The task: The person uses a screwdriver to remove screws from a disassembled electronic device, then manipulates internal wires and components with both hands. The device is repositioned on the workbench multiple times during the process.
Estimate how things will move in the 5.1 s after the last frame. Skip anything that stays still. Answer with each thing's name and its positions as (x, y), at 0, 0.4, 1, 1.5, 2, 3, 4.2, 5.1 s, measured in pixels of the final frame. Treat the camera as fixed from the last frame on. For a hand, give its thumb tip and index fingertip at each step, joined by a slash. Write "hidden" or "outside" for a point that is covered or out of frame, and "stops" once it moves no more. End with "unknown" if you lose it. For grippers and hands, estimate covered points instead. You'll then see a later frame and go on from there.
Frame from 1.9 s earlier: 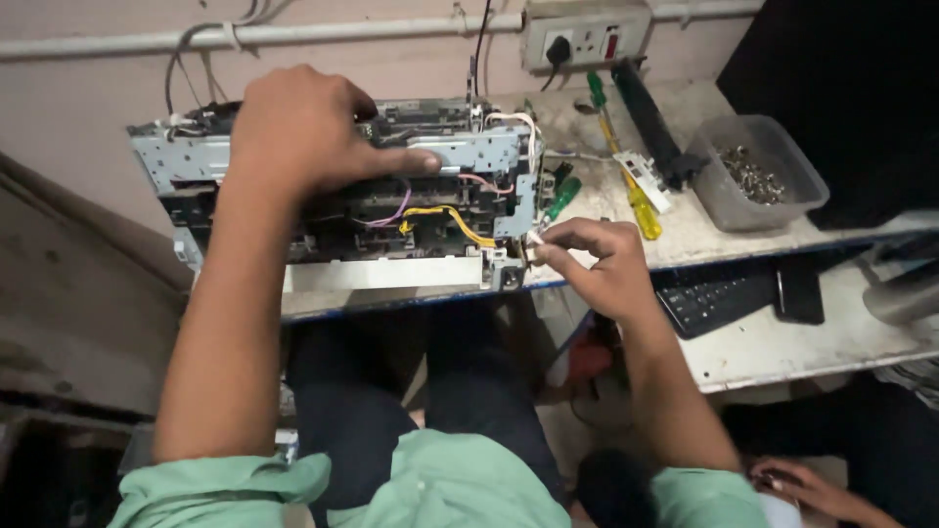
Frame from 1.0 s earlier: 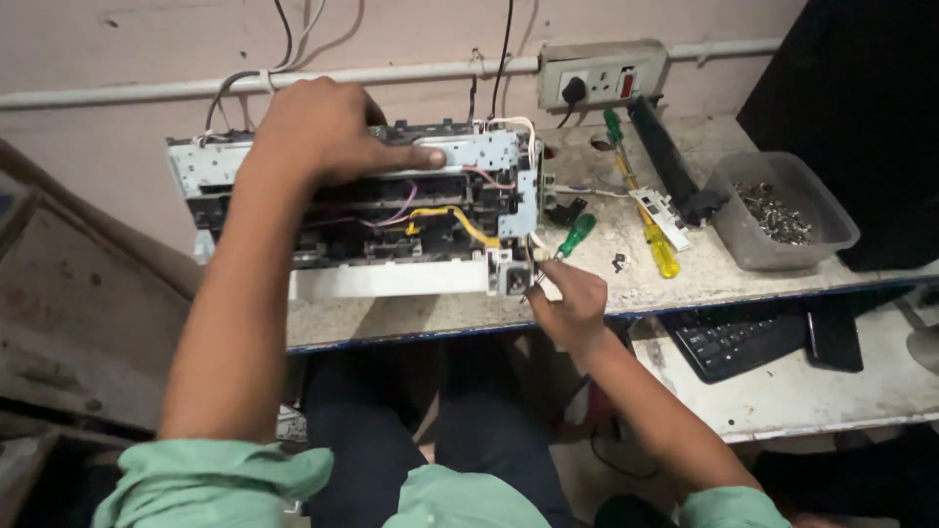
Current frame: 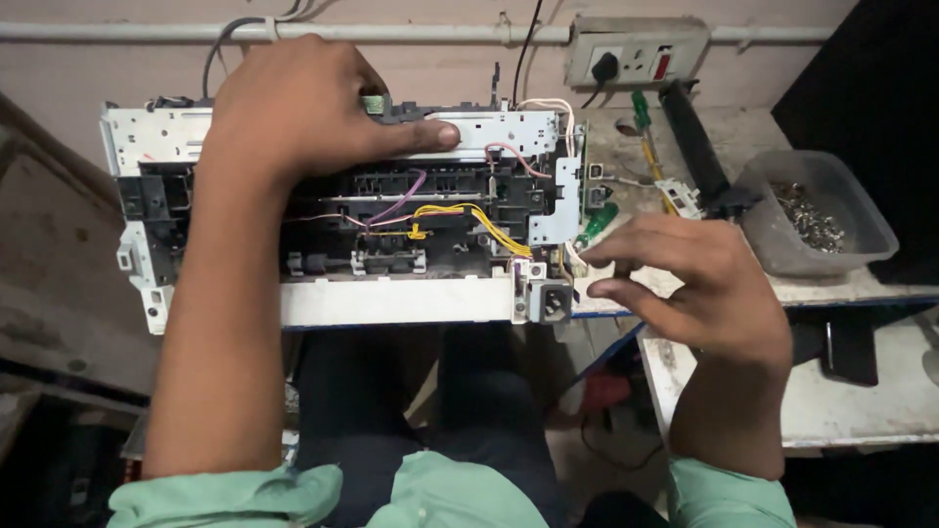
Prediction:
right hand: (597, 294)/(590, 254) (585, 272)/(584, 253) (600, 255)/(577, 243) (576, 279)/(584, 264) (580, 280)/(584, 256) (585, 248)/(572, 248) (600, 242)/(558, 254) (577, 253)/(574, 250)

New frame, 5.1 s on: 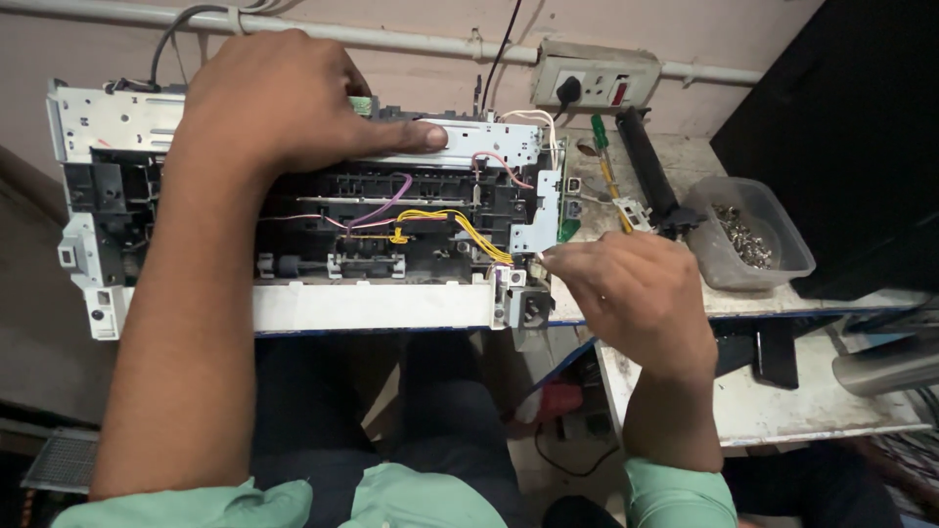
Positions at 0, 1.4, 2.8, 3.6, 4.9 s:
right hand: (553, 262)/(552, 259) (558, 266)/(614, 265) (554, 266)/(613, 276) (550, 263)/(622, 268) (550, 268)/(544, 272)

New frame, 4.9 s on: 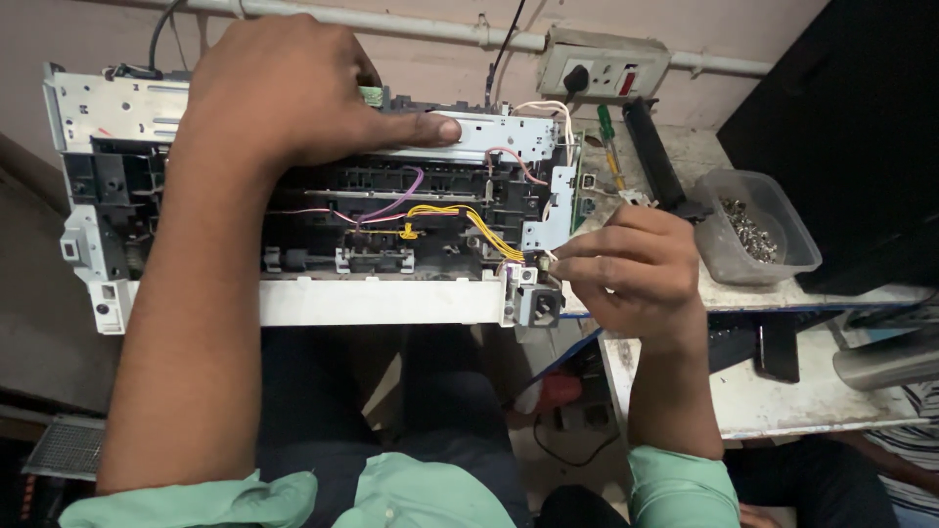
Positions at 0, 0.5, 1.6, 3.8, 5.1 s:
disassembled printer chassis: (315, 208) (314, 206) (313, 210) (317, 206) (356, 153)
left hand: (436, 151)/(350, 91) (434, 146)/(349, 101) (434, 145)/(344, 92) (416, 148)/(339, 89) (452, 182)/(372, 153)
right hand: (563, 264)/(558, 268) (588, 283)/(561, 274) (550, 256)/(583, 239) (470, 368)/(496, 340) (774, 454)/(582, 407)

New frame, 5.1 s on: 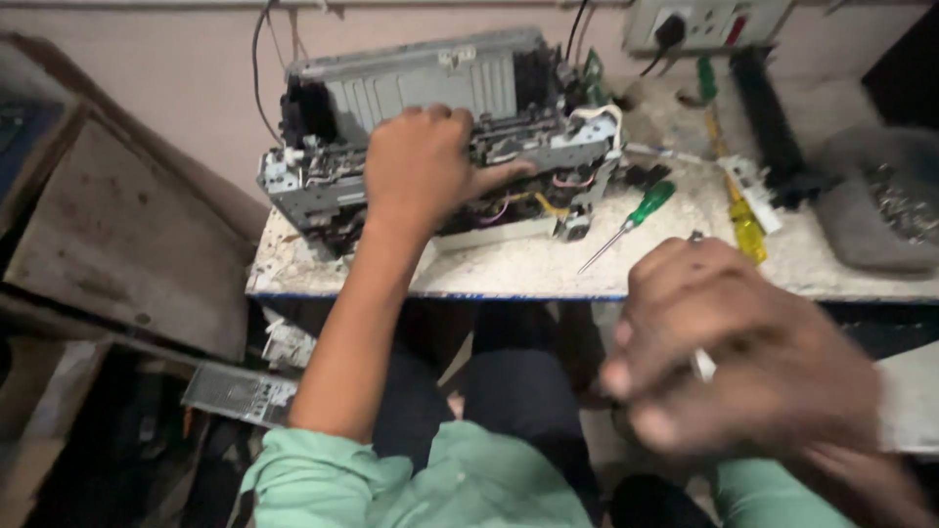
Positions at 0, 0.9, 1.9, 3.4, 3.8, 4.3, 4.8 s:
disassembled printer chassis: (437, 147) (431, 145) (433, 150) (441, 153) (447, 155) (444, 139) (482, 120)
left hand: (530, 172)/(452, 145) (528, 170)/(453, 136) (505, 157)/(449, 98) (195, 74)/(303, 79) (281, 192)/(294, 192) (341, 239)/(342, 250) (449, 252)/(425, 242)
right hand: (865, 519)/(648, 427) outside/(433, 497) (598, 221)/(618, 208) (475, 318)/(494, 235) (500, 253)/(528, 177) (492, 189)/(483, 177) (589, 119)/(582, 85)

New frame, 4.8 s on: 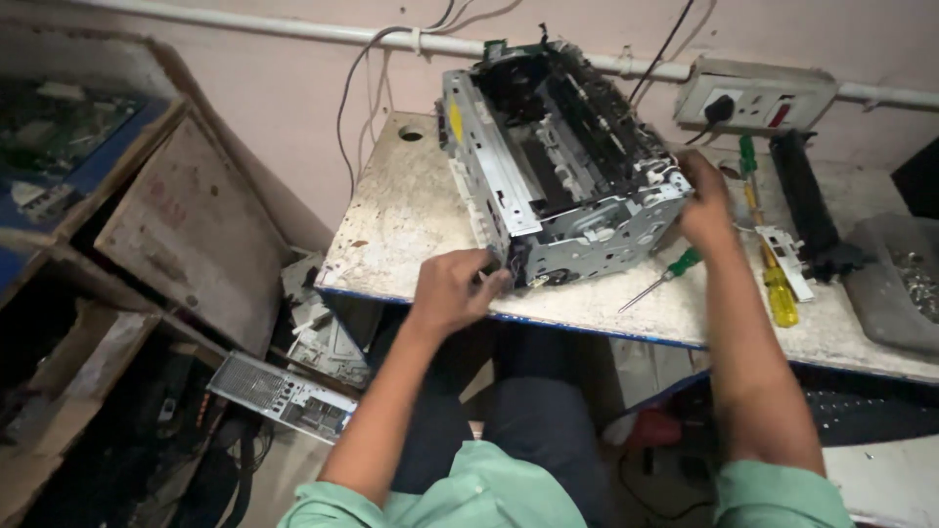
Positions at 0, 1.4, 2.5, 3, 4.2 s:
disassembled printer chassis: (558, 169) (570, 180) (569, 185) (559, 175) (559, 176)
green-handled screwdriver: (663, 277) (702, 266) (709, 280) (768, 249) (774, 271)
left hand: (512, 278)/(491, 266) (528, 286)/(501, 275) (532, 282)/(510, 276) (519, 281)/(493, 274) (518, 277)/(482, 277)
right hand: (649, 180)/(646, 150) (706, 261)/(707, 233) (715, 266)/(711, 238) (738, 253)/(757, 233) (758, 271)/(774, 258)

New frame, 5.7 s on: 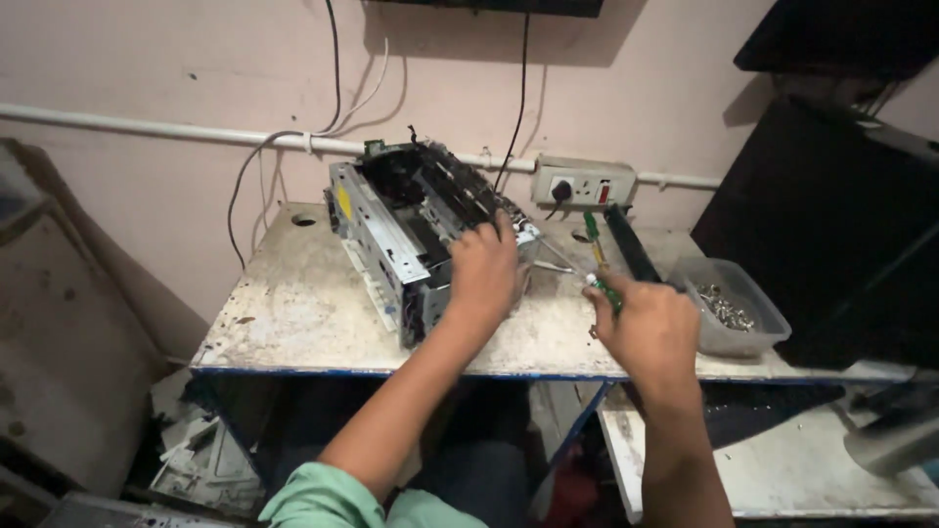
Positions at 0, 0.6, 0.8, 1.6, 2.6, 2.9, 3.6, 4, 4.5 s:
disassembled printer chassis: (425, 235) (437, 233) (432, 232) (432, 233) (418, 239) (395, 252) stops
green-handled screwdriver: (584, 274) (586, 281) (583, 289) (589, 275) (577, 296) (573, 296) (567, 294) stops
left hand: (531, 267)/(500, 206) (532, 269)/(504, 209) (530, 268)/(503, 211) (533, 269)/(503, 209) (475, 285)/(460, 231) (401, 308)/(407, 255) (331, 260)/(332, 242) (297, 229)/(314, 234) (296, 231)/(313, 228)
right hand: (589, 292)/(601, 277) (587, 295)/(603, 285) (588, 300)/(599, 292) (600, 292)/(598, 278) (563, 296)/(577, 285) (560, 299)/(575, 291) stops

